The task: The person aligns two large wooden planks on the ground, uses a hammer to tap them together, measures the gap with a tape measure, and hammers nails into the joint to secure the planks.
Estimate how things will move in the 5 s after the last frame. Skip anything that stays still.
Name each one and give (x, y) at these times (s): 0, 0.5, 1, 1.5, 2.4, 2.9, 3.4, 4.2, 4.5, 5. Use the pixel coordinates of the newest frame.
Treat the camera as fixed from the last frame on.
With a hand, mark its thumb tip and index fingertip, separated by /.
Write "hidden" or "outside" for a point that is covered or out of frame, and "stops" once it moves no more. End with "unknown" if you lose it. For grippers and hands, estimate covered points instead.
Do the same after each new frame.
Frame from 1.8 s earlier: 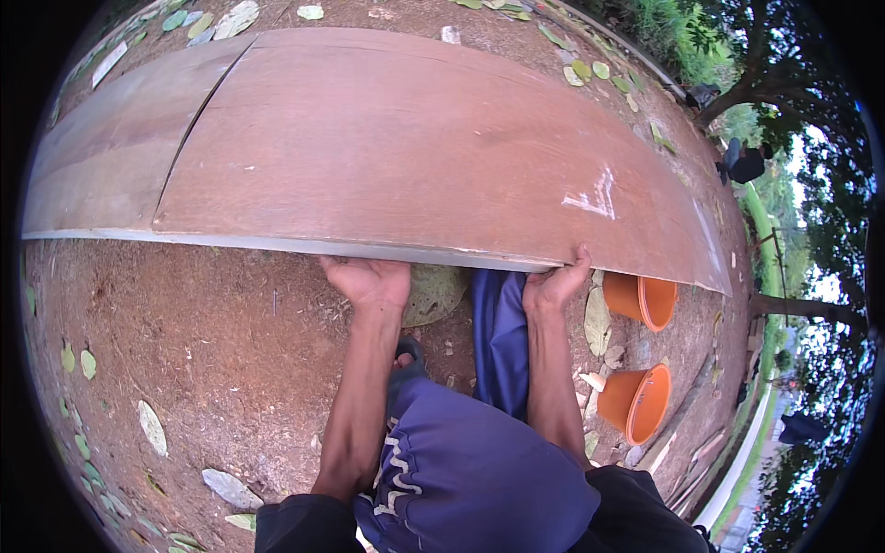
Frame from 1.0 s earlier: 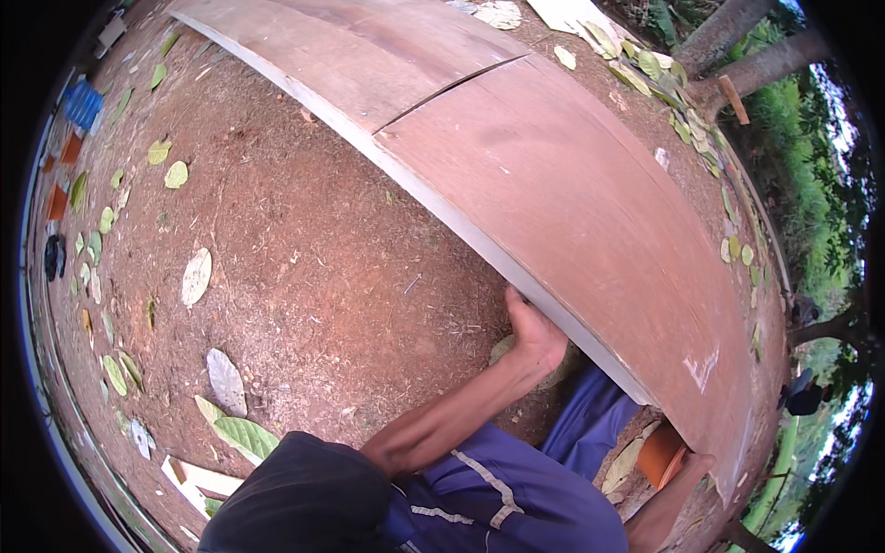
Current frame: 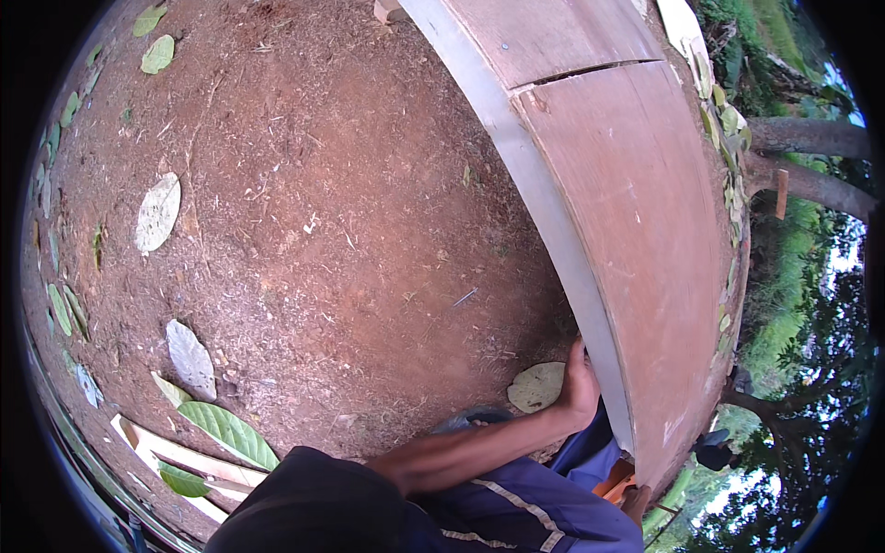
reddish plywood sheet with white mark: (650, 249) (645, 241) (642, 235) (640, 238) (623, 255) (632, 234) (637, 238) (650, 251) (646, 244) (656, 260)
left hand: (579, 334)/(610, 326) (574, 325)/(602, 313) (569, 312)/(599, 303) (560, 309)/(591, 295) (569, 302)/(591, 283) (552, 197)/(500, 194) (564, 141)/(543, 128) (542, 116)/(527, 112) (544, 152)/(526, 158) (595, 135)/(566, 149)
right hand: (649, 490)/(639, 480) (646, 491)/(635, 481) (645, 476)/(634, 466) (638, 464)/(626, 453) (645, 428)/(636, 403) (651, 427)/(643, 406) (649, 426)/(641, 404) (651, 419)/(641, 398) (647, 414)/(638, 389) (665, 406)/(651, 382)

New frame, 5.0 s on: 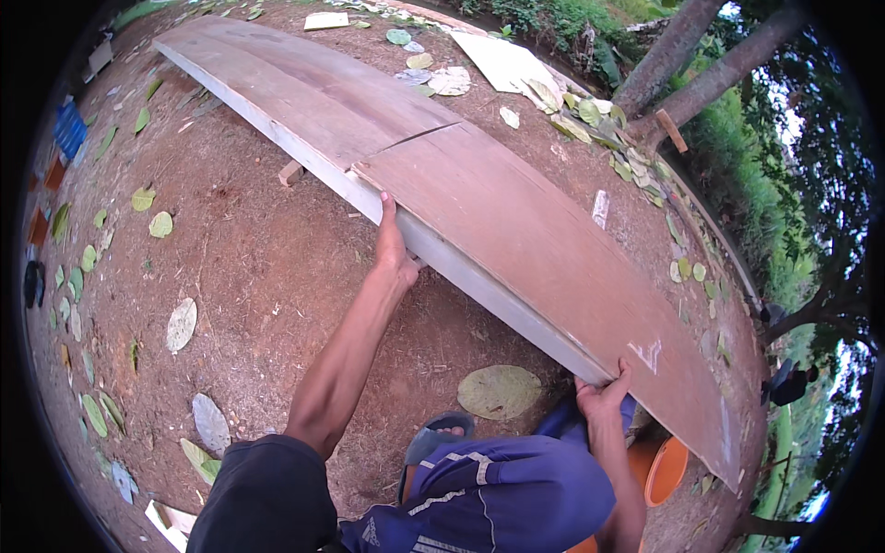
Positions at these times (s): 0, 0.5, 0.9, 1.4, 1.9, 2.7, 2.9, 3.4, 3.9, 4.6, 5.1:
reddish plywood sheet with white mark: (553, 256) (582, 320) (582, 320) (582, 320) (582, 320) (582, 320) (582, 320) (582, 320) (551, 276) (555, 279) (553, 288)
wooden-handled hatchet: hidden hidden hidden (529, 495) (535, 488) (434, 320) (397, 344) (435, 344) (419, 259) (486, 160) (421, 234)
left hand: (384, 191)/(405, 211) (380, 238)/(362, 255) (367, 320)/(359, 310) (340, 318)/(342, 306) (349, 286)/(347, 279) (347, 231)/(355, 239) (362, 210)/(374, 224) (361, 226)/(367, 232) (409, 250)/(390, 260) (408, 259)/(406, 269) (408, 258)/(405, 267)
right hand: (625, 356)/(602, 347) (583, 477)/(572, 486) (549, 473)/(561, 460) (525, 522)/(543, 518) (521, 511)/(527, 515) (459, 336)/(484, 337) (408, 358)/(434, 371) (423, 376)/(416, 387) (404, 294)/(401, 312) (448, 194)/(447, 203) (376, 264)/(390, 281)

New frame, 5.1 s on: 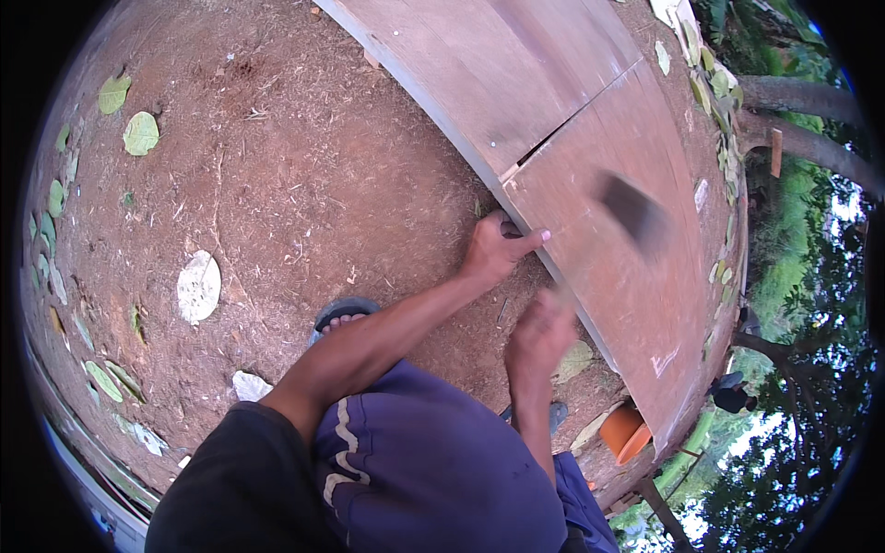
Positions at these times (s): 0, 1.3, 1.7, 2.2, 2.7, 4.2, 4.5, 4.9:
reddish plywood sheet with white mark: (629, 256) (655, 233) (642, 243) (646, 242) (661, 255) (673, 246) (668, 243) (647, 252)
wooden-handled hatchet: (597, 256) (515, 276) (538, 369) (588, 298) (566, 223) (567, 248) (549, 261) (598, 340)
left hand: (545, 237)/(524, 226) (633, 256)/(607, 236) (591, 261)/(575, 233) (589, 313)/(596, 277) (584, 337)/(580, 277) (609, 357)/(603, 300) (608, 351)/(599, 293) (590, 334)/(581, 282)
right hand: (543, 293)/(544, 305) (501, 346)/(501, 346) (537, 382)/(518, 387) (562, 364)/(552, 357) (534, 297)/(546, 300) (541, 312)/(551, 316) (531, 325)/(540, 329) (583, 386)/(591, 381)

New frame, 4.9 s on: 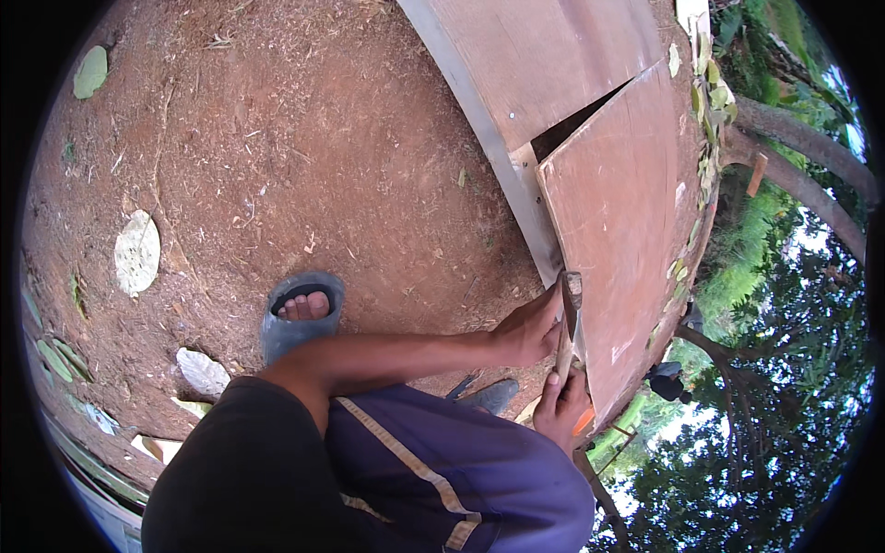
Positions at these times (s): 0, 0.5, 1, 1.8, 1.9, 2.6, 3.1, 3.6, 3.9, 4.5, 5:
reddish plywood sheet with white mark: (615, 242) (592, 231) (592, 231) (585, 230) (585, 228) (587, 216) (587, 212) (589, 216) (591, 216) (592, 266) (597, 256)
wooden-handled hatchet: (568, 332) (563, 427) (494, 395) hidden hidden hidden hidden hidden hidden (488, 407) (488, 407)
left hand: (562, 324)/(561, 271) (524, 184)/(487, 202) (415, 148)/(399, 153) (491, 301)/(508, 266) (500, 289)/(536, 257) (534, 281)/(573, 246) (535, 270)/(573, 234) (536, 274)/(572, 237) (537, 272)/(574, 235) (518, 250)/(568, 212) (504, 232)/(559, 193)
right hand: (550, 378)/(557, 372) (560, 459)/(570, 459) (515, 398)/(514, 391) (582, 371)/(571, 329) (582, 372)/(571, 333) (583, 376)/(580, 341) (580, 370)/(573, 334) (582, 374)/(576, 339) (581, 373)/(570, 336) (592, 377)/(589, 366) (577, 401)/(564, 391)

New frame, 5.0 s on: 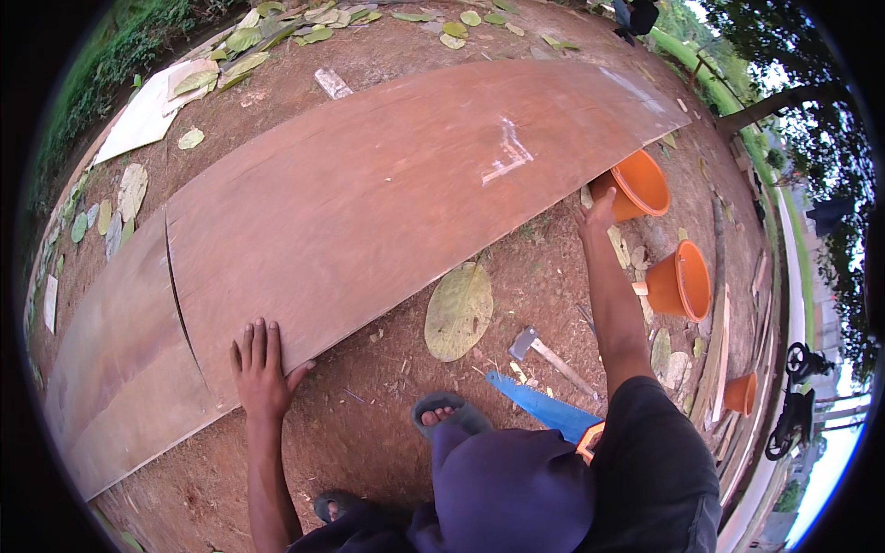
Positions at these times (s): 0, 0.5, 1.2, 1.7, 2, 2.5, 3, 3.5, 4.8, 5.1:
reddish plywood sheet with white mark: (387, 194) (349, 206) (349, 206) (349, 206) (349, 219) (347, 215) (357, 206) (374, 185) (387, 177) (383, 177)
orange bucket with a few nails: (632, 188) (633, 189) (650, 265) (641, 263) stops
left hand: (309, 366)/(267, 325) (306, 364)/(269, 322) (322, 362)/(281, 325) (325, 360)/(281, 329) (311, 354)/(261, 319) (325, 356)/(271, 314) (324, 354)/(271, 314) (326, 356)/(273, 315) (326, 360)/(275, 319) (306, 359)/(254, 330)
right hand: (609, 188)/(598, 199) (652, 192)/(647, 199) (688, 278)/(682, 269) (591, 229)/(599, 220) (549, 182)/(539, 183) (558, 189)/(547, 185) (565, 189)/(553, 184) (560, 184)/(556, 179) (573, 192)/(572, 188) (574, 202)/(574, 197)

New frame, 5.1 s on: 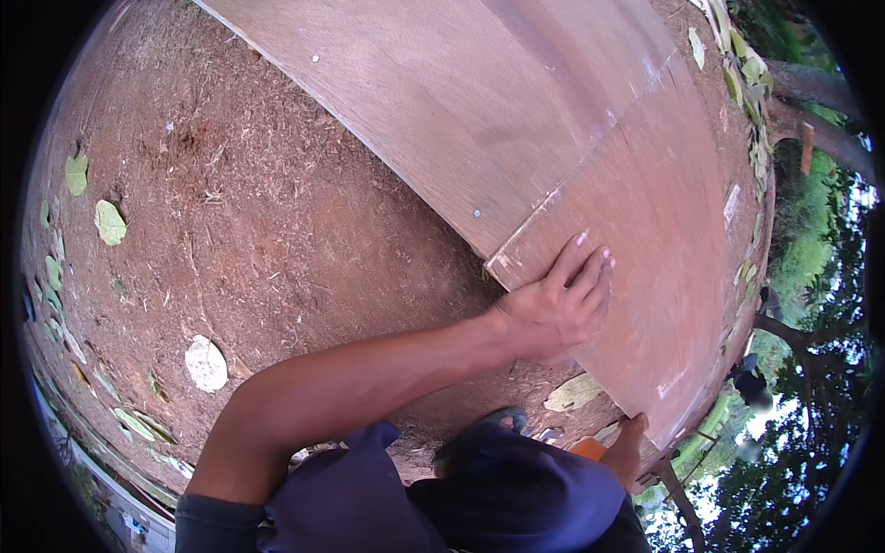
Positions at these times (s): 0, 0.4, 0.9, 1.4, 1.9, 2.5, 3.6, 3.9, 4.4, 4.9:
reddish plywood sheet with white mark: (650, 263) (646, 250) (632, 239) (607, 219) (582, 236) (599, 187) stops
left hand: (570, 336)/(602, 276) (545, 328)/(581, 256) (542, 325)/(577, 244) (530, 321)/(561, 229) (486, 297)/(525, 190) (497, 277)/(558, 194) (580, 367)/(535, 341) (485, 431)/(459, 374) outside/(388, 512) outside/(451, 542)
right hand: (631, 409)/(631, 404) (625, 398)/(622, 393) (623, 372)/(619, 365) (620, 382)/(614, 373) (608, 393)/(594, 381) (588, 397)/(584, 389) (562, 506)/(558, 476) (559, 486)/(551, 456) (620, 318)/(652, 297) (589, 277)/(630, 257)

